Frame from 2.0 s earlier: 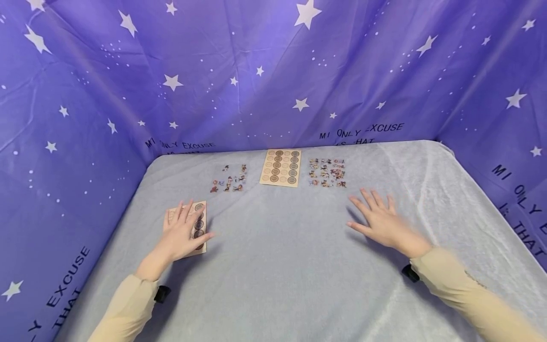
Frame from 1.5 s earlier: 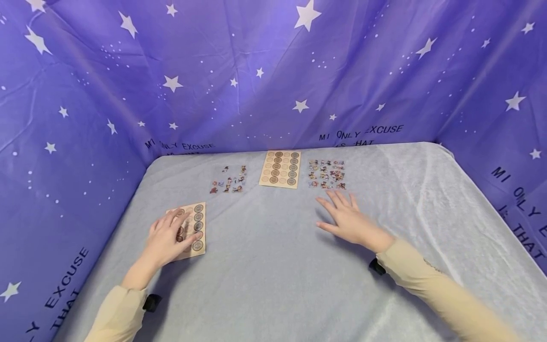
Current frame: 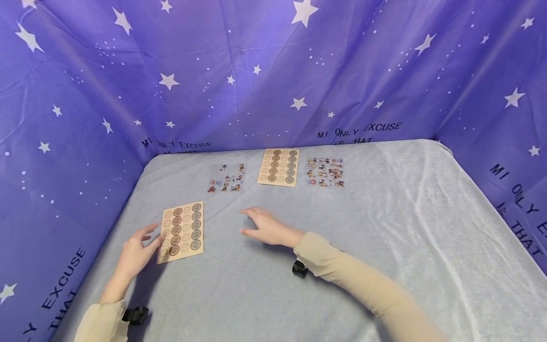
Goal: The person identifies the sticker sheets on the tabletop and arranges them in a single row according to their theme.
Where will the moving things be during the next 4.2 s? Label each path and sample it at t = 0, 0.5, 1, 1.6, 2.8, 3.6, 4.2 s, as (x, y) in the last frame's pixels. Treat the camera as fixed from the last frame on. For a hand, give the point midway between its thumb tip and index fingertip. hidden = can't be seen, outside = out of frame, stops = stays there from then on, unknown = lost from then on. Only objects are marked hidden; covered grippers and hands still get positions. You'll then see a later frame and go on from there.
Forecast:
tan sheet of round stickers: (182, 230) (182, 230) (182, 230) (182, 230) (187, 230) (206, 225) (213, 225)
left hand: (161, 230) (155, 238) (155, 243) (159, 247) (169, 246) (186, 240) (192, 239)
right hand: (243, 222) (222, 227) (209, 230) (209, 232) (211, 238) (230, 236) (236, 234)

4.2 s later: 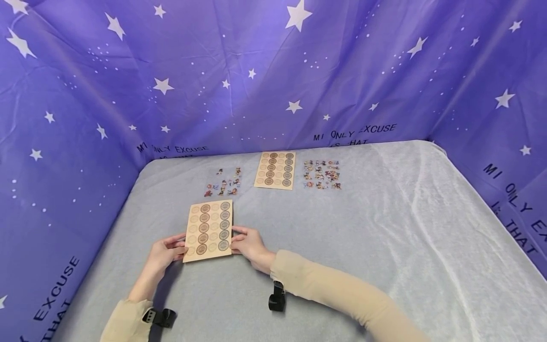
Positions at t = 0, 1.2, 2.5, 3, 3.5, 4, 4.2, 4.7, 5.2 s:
left hand: (189, 244) (189, 243) (212, 213) (228, 200) (241, 190) (251, 182) (254, 180) (263, 176) (261, 176)
right hand: (233, 238) (233, 241) (266, 209) (277, 200) (288, 190) (293, 184) (294, 182) (291, 178) (294, 177)

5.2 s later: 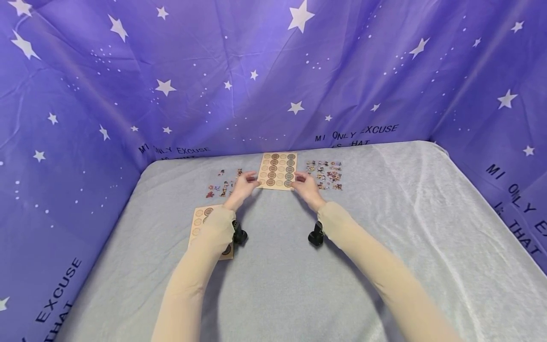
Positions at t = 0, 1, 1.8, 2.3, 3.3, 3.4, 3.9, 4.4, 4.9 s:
tan sheet of round stickers: (278, 171) (276, 172) (273, 175) (273, 178) (267, 193) (266, 195) (263, 206) (260, 217) (259, 221)
left hand: (262, 177) (260, 182) (257, 182) (256, 187) (248, 205) (247, 208) (244, 221) (241, 231) (240, 235)
right hand: (295, 178) (295, 178) (296, 180) (296, 183) (294, 198) (293, 200) (290, 210) (288, 220) (286, 224)

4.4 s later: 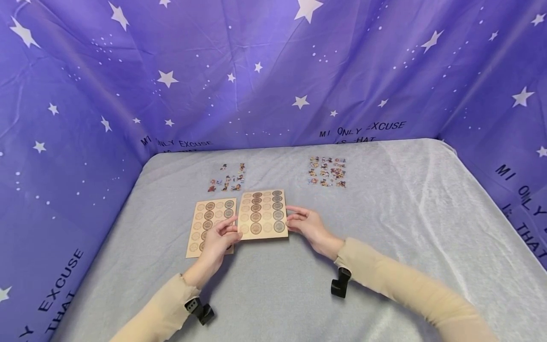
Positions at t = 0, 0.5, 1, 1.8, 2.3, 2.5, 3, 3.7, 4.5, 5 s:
left hand: (242, 227) (241, 231) (241, 235) (242, 238) (243, 240) (243, 240) (239, 235) (229, 221) (215, 202) (213, 190)
right hand: (290, 217) (288, 221) (287, 224) (287, 227) (287, 230) (287, 230) (289, 231) (282, 220) (265, 198) (257, 187)

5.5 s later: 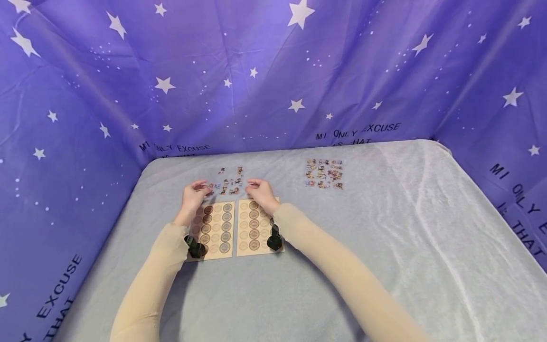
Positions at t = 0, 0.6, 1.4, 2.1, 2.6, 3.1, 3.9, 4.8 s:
clear sheet with sparse cartoon stickers: (226, 181) (226, 181) (226, 181) (228, 181) (227, 180) (228, 180) (234, 178) (252, 181)
left hand: (210, 185) (208, 183) (211, 185) (214, 189) (213, 187) (213, 187) (223, 187) (237, 191)
right hand: (249, 185) (245, 185) (245, 185) (246, 184) (243, 186) (245, 186) (255, 183) (277, 191)

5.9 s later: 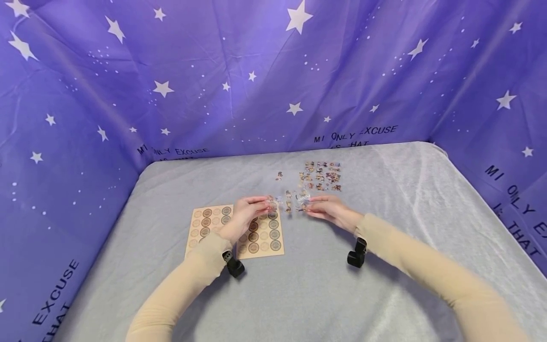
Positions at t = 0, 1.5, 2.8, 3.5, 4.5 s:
clear sheet with sparse cartoon stickers: (289, 192) (314, 213) (312, 224) stops
left hand: (271, 202) (296, 225) (293, 234) (292, 234) (290, 205)
right hand: (314, 205) (342, 228) (342, 231) (344, 230) (353, 204)

